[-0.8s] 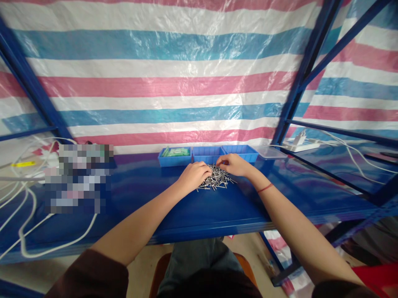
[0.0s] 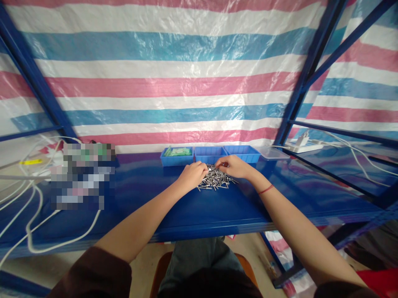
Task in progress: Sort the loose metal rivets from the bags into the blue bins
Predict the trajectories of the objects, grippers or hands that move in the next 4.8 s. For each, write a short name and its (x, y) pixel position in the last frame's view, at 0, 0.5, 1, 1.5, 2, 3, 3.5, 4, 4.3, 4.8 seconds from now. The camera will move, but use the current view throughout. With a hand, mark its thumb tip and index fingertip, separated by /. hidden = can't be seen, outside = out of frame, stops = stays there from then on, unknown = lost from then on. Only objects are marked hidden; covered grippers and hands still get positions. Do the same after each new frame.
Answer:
left hand: (207, 171)/(208, 173) (208, 173)/(210, 172) (205, 160)/(207, 163) (209, 160)/(210, 163) (207, 159)/(205, 155) (214, 173)/(213, 174) (209, 169)/(210, 172) (215, 172)/(213, 173) (211, 166)/(212, 170) (211, 163)/(211, 163)
right hand: (222, 168)/(216, 171) (222, 169)/(215, 172) (214, 166)/(210, 164) (209, 158)/(209, 158) (211, 156)/(209, 160) (215, 160)/(215, 165) (221, 174)/(215, 175) (217, 167)/(211, 170) (213, 165)/(210, 163) (213, 158)/(214, 157)

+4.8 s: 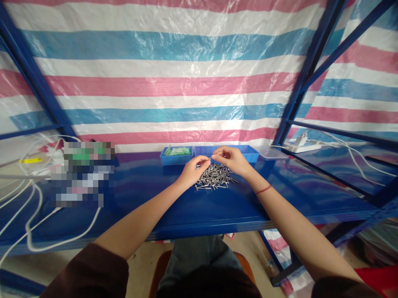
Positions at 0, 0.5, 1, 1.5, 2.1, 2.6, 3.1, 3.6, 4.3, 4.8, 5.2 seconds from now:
silver metal rivet: (211, 159) (210, 158) (218, 148) hidden hidden hidden hidden hidden hidden hidden hidden
silver metal rivet: hidden hidden hidden hidden (207, 160) (208, 155) (213, 144) hidden hidden hidden hidden
silver metal rivet: hidden hidden hidden hidden hidden hidden hidden hidden (210, 165) (209, 158) (208, 156)
left hand: (210, 163)/(210, 162) (207, 161)/(206, 160) (207, 163)/(208, 162) (214, 175)/(213, 175) (206, 161)/(206, 160) (204, 157)/(205, 157) (204, 158)/(205, 155) (207, 172)/(210, 169) (211, 167)/(210, 163) (206, 159)/(207, 158) (204, 157)/(206, 158)
right hand: (212, 157)/(213, 156) (215, 160)/(213, 159) (218, 149)/(218, 152) (216, 155)/(214, 157) (208, 163)/(206, 165) (210, 156)/(209, 155) (214, 145)/(216, 152) (218, 171)/(215, 172) (212, 166)/(210, 167) (210, 160)/(209, 161) (211, 157)/(210, 157)

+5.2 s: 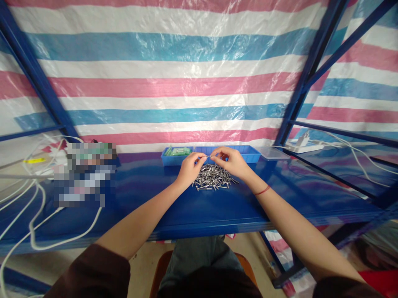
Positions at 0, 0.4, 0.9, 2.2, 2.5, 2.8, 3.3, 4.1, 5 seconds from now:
silver metal rivet: hidden hidden hidden (209, 159) (210, 160) (210, 161) (215, 148) hidden hidden
left hand: (205, 158)/(207, 158) (205, 158)/(207, 162) (209, 168)/(210, 167) (208, 161)/(208, 160) (210, 163)/(211, 163) (211, 164)/(209, 164) (208, 160)/(208, 157) (208, 172)/(209, 169) (210, 165)/(211, 164)
right hand: (212, 158)/(211, 158) (212, 160)/(212, 162) (219, 160)/(218, 162) (211, 160)/(210, 158) (211, 159)/(210, 156) (210, 159)/(209, 159) (215, 149)/(214, 152) (220, 176)/(220, 176) (207, 159)/(209, 162)

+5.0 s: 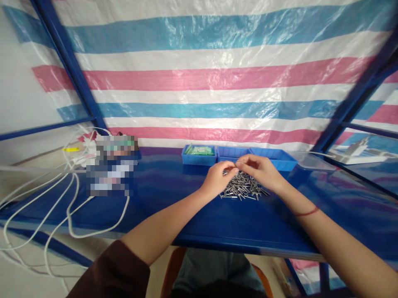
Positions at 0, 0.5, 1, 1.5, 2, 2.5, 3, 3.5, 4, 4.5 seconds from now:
silver metal rivet: (236, 167) (235, 165) (243, 146) hidden hidden hidden hidden hidden hidden hidden
silver metal rivet: hidden hidden hidden hidden hidden hidden (235, 164) (234, 159) (236, 150) hidden
left hand: (238, 169)/(238, 168) (236, 169)/(234, 168) (220, 154)/(221, 154) (223, 168)/(228, 169) (223, 167)/(227, 167) (228, 172)/(232, 171) (235, 166)/(233, 165) (231, 160)/(231, 160) (228, 168)/(230, 167) (231, 170)/(232, 172)
right hand: (237, 164)/(237, 166) (239, 167)/(237, 167) (242, 146)/(242, 149) (237, 174)/(239, 175) (238, 176)/(240, 178) (239, 177)/(239, 178) (234, 166)/(234, 166) (237, 161)/(237, 161) (239, 149)/(240, 152) (235, 176)/(232, 177)

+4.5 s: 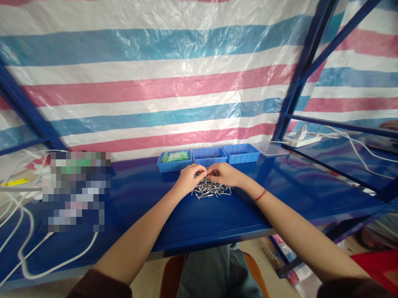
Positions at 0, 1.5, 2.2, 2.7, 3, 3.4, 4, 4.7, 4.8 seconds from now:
silver metal rivet: (206, 174) (204, 161) (210, 148) hidden hidden hidden hidden hidden hidden
left hand: (205, 173)/(207, 174) (202, 163)/(204, 159) (201, 168)/(204, 166) (203, 173)/(207, 171) (204, 174)/(207, 171) (205, 167)/(204, 165) (204, 167)/(205, 168) (205, 170)/(208, 171) (205, 171)/(208, 171)
right hand: (209, 177)/(207, 179) (205, 164)/(205, 161) (213, 152)/(209, 151) (212, 172)/(209, 174) (217, 169)/(213, 170) (209, 166)/(210, 166) (209, 167)/(209, 164) (213, 159)/(214, 160) (216, 168)/(215, 170)

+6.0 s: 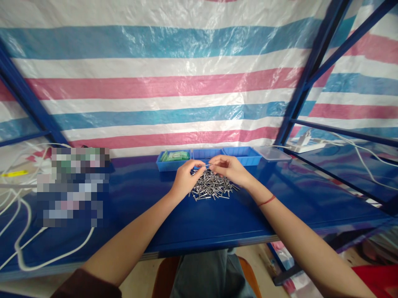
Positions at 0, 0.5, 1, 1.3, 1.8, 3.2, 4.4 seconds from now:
silver metal rivet: (208, 166) (209, 151) hidden hidden hidden hidden hidden
left hand: (204, 168)/(205, 166) (201, 166)/(203, 158) (205, 172)/(208, 172) (205, 174)/(208, 175) (208, 172)/(209, 171) (202, 172)/(205, 165) (210, 173)/(211, 172)
right hand: (209, 168)/(209, 165) (210, 154)/(210, 153) (224, 176)/(220, 178) (222, 180)/(220, 182) (211, 172)/(212, 174) (231, 177)/(227, 178) (209, 175)/(212, 167)

